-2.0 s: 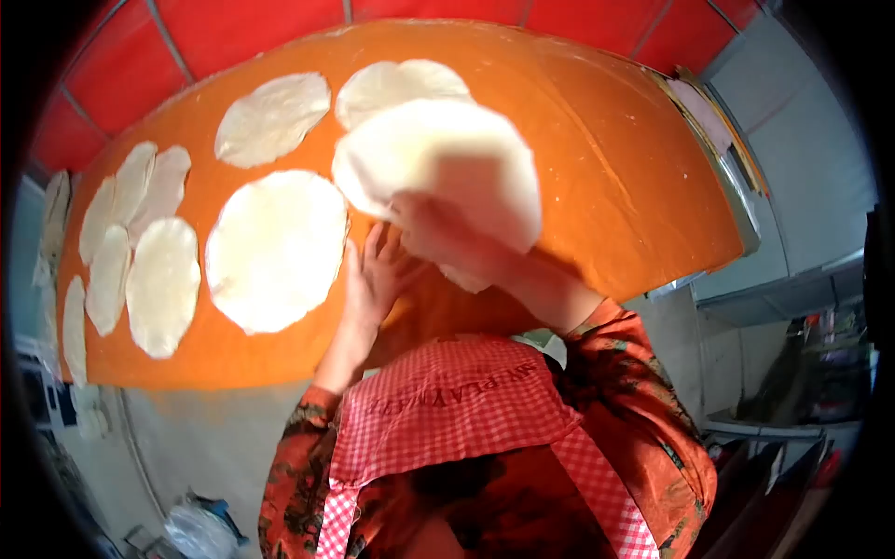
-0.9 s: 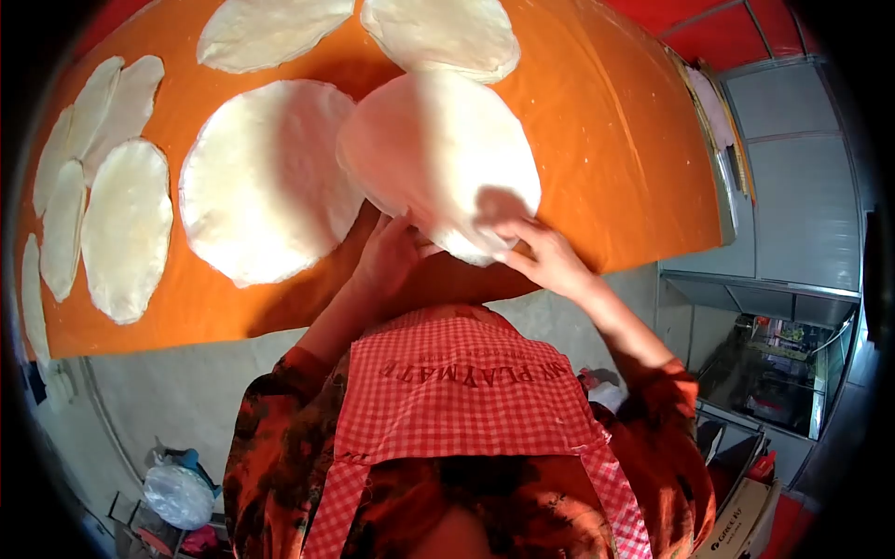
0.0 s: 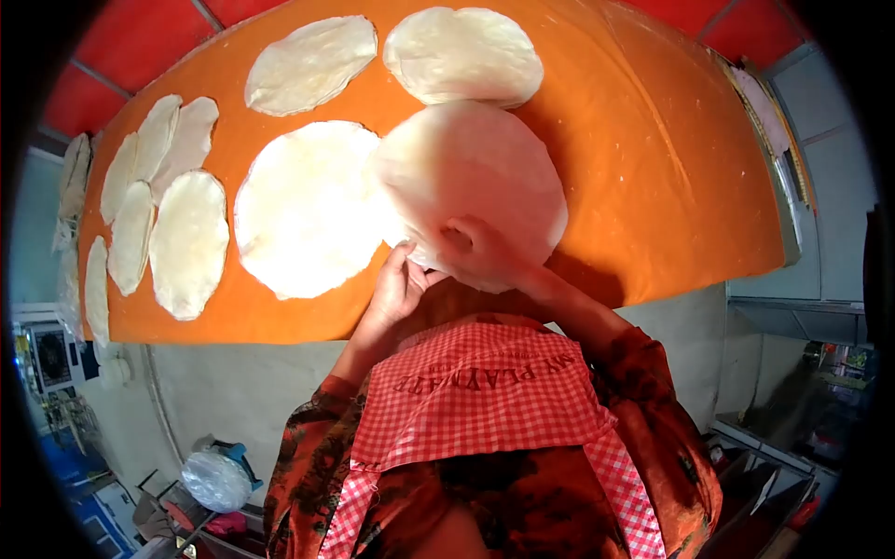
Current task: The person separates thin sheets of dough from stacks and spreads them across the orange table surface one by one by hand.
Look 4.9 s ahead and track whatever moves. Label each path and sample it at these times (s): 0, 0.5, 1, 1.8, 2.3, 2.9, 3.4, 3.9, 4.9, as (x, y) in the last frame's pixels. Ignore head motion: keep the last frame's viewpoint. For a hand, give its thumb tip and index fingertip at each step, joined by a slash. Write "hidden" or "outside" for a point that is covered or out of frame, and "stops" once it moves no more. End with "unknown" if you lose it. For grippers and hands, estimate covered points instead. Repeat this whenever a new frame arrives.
stack of thin dough sheets: (468, 189) (474, 190) (470, 192) (481, 195) (478, 199) (471, 195) (471, 190) (475, 193) (519, 171)
thin round dough sheet: hidden hidden hidden hidden (483, 183) (640, 171) stops
thin round dough sheet: hidden hidden hidden hidden hidden hidden hidden (466, 184) (599, 90)
left hand: (412, 242)/(432, 230) (425, 241)/(420, 231) (420, 243)/(421, 235) (404, 236)/(421, 226) (427, 239)/(414, 231) (424, 246)/(423, 229) (424, 231)/(425, 215) (429, 236)/(421, 222) (409, 206)/(421, 195)
right hand: (446, 251)/(450, 235) (438, 255)/(441, 236) (442, 245)/(448, 237) (469, 236)/(456, 218) (466, 222)/(466, 219) (511, 217)/(513, 190) (452, 222)/(448, 218) (453, 242)/(452, 222) (528, 159)/(517, 133)

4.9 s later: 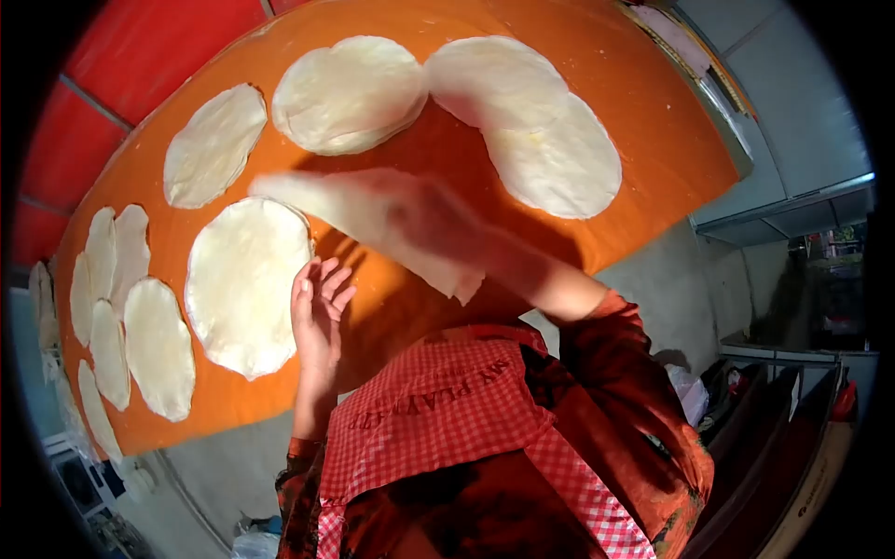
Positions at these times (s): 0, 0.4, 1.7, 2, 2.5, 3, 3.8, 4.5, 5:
stack of thin dough sheets: (380, 224) (444, 194) (369, 214) stops
stack of thin dough sheets: (350, 95) (350, 95) (185, 70) (242, 242) (248, 248) (252, 247) (260, 248) (247, 245) (266, 260)
thin round dough sheet: hidden hidden hidden hidden hidden hidden (268, 126) (373, 56) (373, 56)
left hand: (308, 280)/(319, 262) (356, 302)/(355, 292) (239, 251)/(253, 228) (208, 310)/(231, 279) (214, 319)/(237, 284) (218, 315)/(241, 285) (257, 306)/(261, 303) (239, 288)/(237, 285) (251, 314)/(245, 312)
right hand: (397, 199)/(378, 177) (596, 177)/(592, 167) (180, 101)/(181, 98) (246, 312)/(243, 292) (258, 298)/(259, 295) (257, 299)/(249, 294) (283, 58)/(281, 68) (252, 264)/(256, 259) (316, 103)/(310, 109)

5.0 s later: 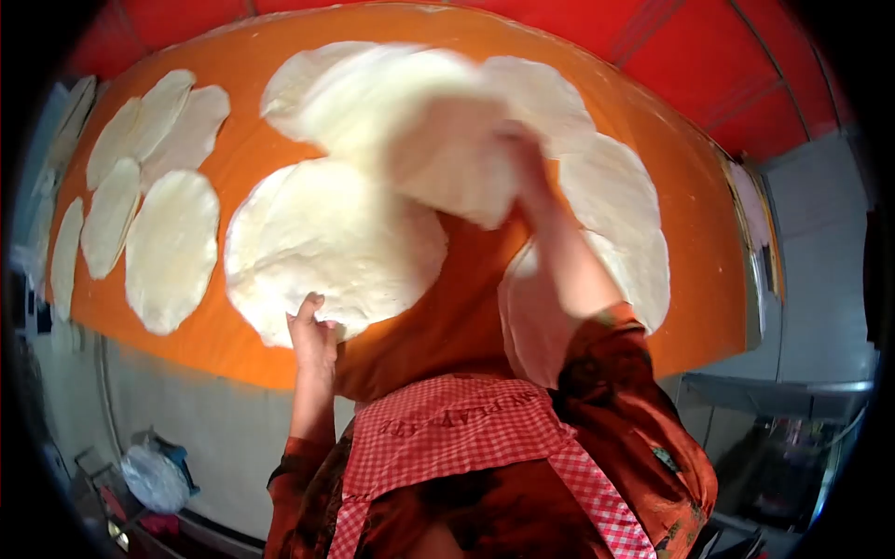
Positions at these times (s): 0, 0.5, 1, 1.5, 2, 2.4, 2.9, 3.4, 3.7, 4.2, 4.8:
stack of thin dough sheets: (350, 245) (352, 244) (336, 261) (326, 246) (330, 244) (326, 247) (328, 244) (331, 244) (333, 243) (341, 256) (318, 260)
thin round dough sheet: (413, 129) (550, 180) (395, 135) hidden hidden hidden hidden hidden hidden (353, 206) (547, 170)
left hand: (318, 298)/(305, 288) (316, 293)/(303, 288) (313, 292)/(307, 285) (292, 301)/(307, 286) (317, 307)/(309, 291) (317, 305)/(308, 288) (316, 297)/(308, 283) (336, 304)/(316, 286) (332, 303)/(315, 285) (320, 306)/(310, 305) (295, 300)/(287, 297)
right hand: (500, 136)/(489, 136) (595, 213)/(594, 213) (365, 201)/(359, 181) (336, 313)/(328, 287) (338, 296)/(333, 284) (340, 270)/(330, 265) (353, 305)/(337, 291) (351, 309)/(336, 289) (348, 304)/(332, 280) (358, 226)/(358, 219) (465, 261)/(463, 229)

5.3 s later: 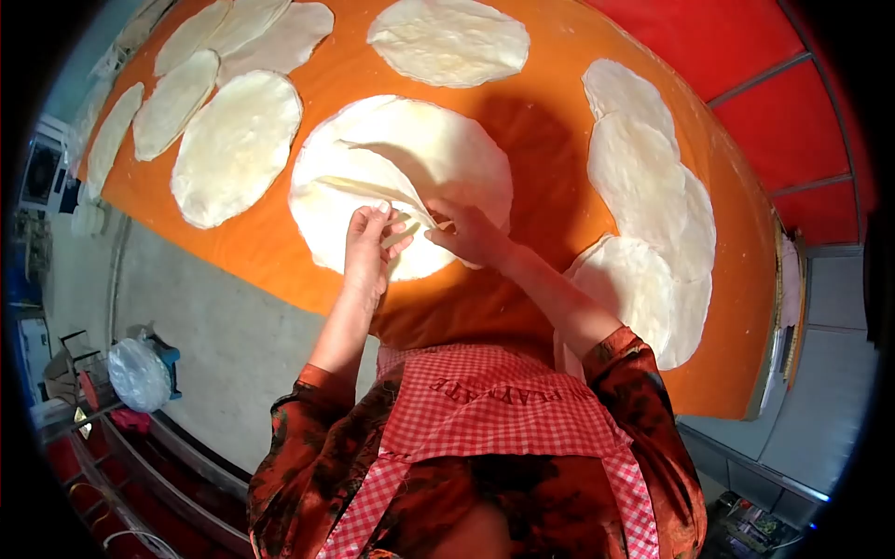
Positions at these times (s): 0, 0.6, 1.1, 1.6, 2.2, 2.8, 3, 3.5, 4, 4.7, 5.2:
stack of thin dough sheets: (413, 179) (438, 119) (575, 196) (539, 190) stops
stack of thin dough sheets: (329, 224) (329, 224) (329, 224) (391, 190) (404, 142) (295, 195) (278, 188) (283, 184) (297, 179) (324, 186) (309, 193)
left hand: (384, 206)/(386, 215) (358, 220)/(360, 211) (305, 258)/(301, 252) (282, 241)/(277, 235) (293, 245)/(285, 239) (222, 215)/(256, 200) (237, 205)/(267, 197) (260, 210)/(277, 179) (263, 186)/(287, 176) (273, 213)/(288, 190) (226, 215)/(232, 203)
right hand: (430, 233)/(425, 209) (525, 148)/(517, 137) (622, 273)/(624, 266) (464, 223)/(460, 219) (412, 57)/(396, 45) (260, 254)/(278, 243) (263, 245)/(271, 222) (290, 197)/(294, 194) (281, 227)/(290, 204) (300, 226)/(297, 210) (562, 299)/(558, 298)

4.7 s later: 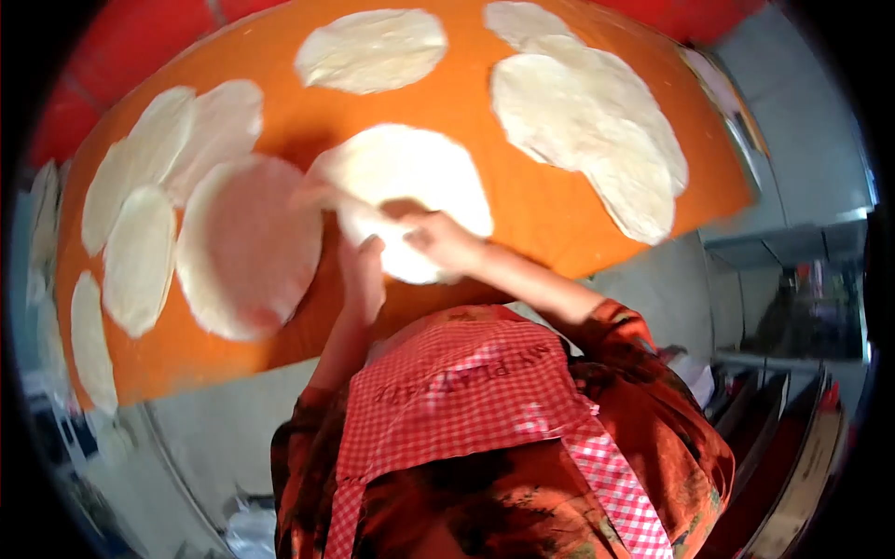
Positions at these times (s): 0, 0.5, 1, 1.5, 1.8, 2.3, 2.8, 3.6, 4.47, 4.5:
stack of thin dough sheets: (399, 196) (361, 227) (373, 200) (405, 21) (504, 23) (494, 34) stops
stack of thin dough sheets: (371, 50) (371, 50) (371, 50) (371, 50) (371, 50) (367, 30) (251, 8) (264, 184) (294, 191) (290, 197)
thin round dough sheet: hidden hidden hidden hidden hidden hidden hidden hidden (263, 154) (287, 103)
left hand: (379, 240)/(375, 214) (300, 294)/(299, 279) (307, 217)/(312, 207) (347, 220)/(350, 223) (367, 226)/(363, 226) (368, 224)/(364, 221) (296, 194)/(312, 183) (302, 240)/(288, 214) (302, 247)/(284, 229) (297, 249)/(281, 231)
right hand: (409, 237)/(392, 228) (613, 171)/(608, 173) (358, 259)/(352, 226) outside (549, 56)/(548, 55) (412, 40)/(411, 42) (289, 48)/(266, 46) (305, 200)/(297, 192) (309, 106)/(296, 107) (320, 72)/(311, 75)

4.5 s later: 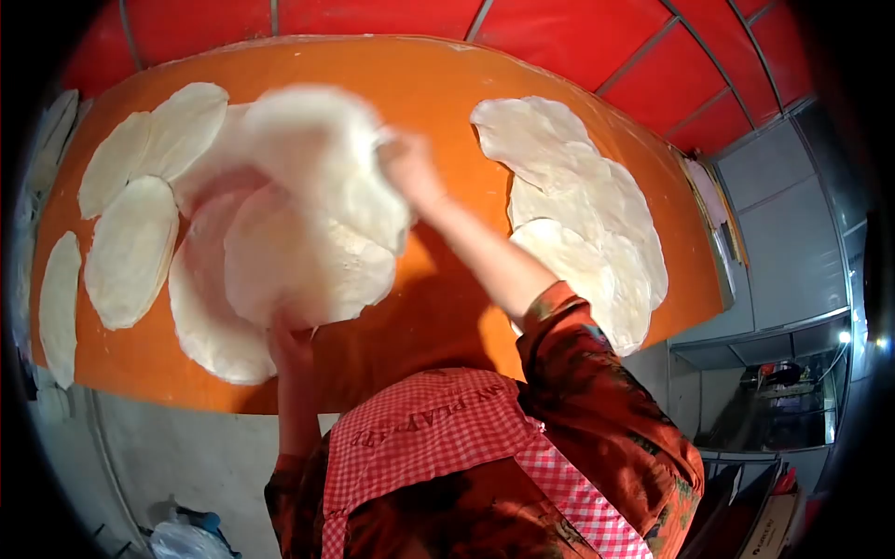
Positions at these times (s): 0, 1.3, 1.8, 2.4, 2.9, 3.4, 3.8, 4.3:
stack of thin dough sheets: (308, 259) (416, 70) (442, 98) (442, 98) (442, 98) (442, 98) (442, 98) hidden
thin round dough sheet: (329, 161) (452, 186) stops
stack of thin dough sheets: (217, 300) (217, 300) (246, 285) (220, 269) (225, 261) (267, 292) (275, 297) (269, 310)
thin round dough sheet: (224, 154) (224, 154) (224, 154) (224, 154) (224, 154) (224, 154) (233, 158) (430, 65)
left hand: (308, 316)/(297, 295) (364, 332)/(362, 322) (364, 329)/(362, 323) (222, 327)/(228, 327) (150, 303)/(179, 278) (190, 314)/(206, 305) (196, 322)/(206, 318) (190, 318)/(204, 313)
right hand: (380, 151)/(370, 151) (473, 93)/(481, 99) (326, 260)/(329, 267) (233, 204)/(235, 195) (228, 351)/(193, 334) (273, 205)/(278, 202) (278, 140)/(281, 139) (489, 87)/(492, 89)

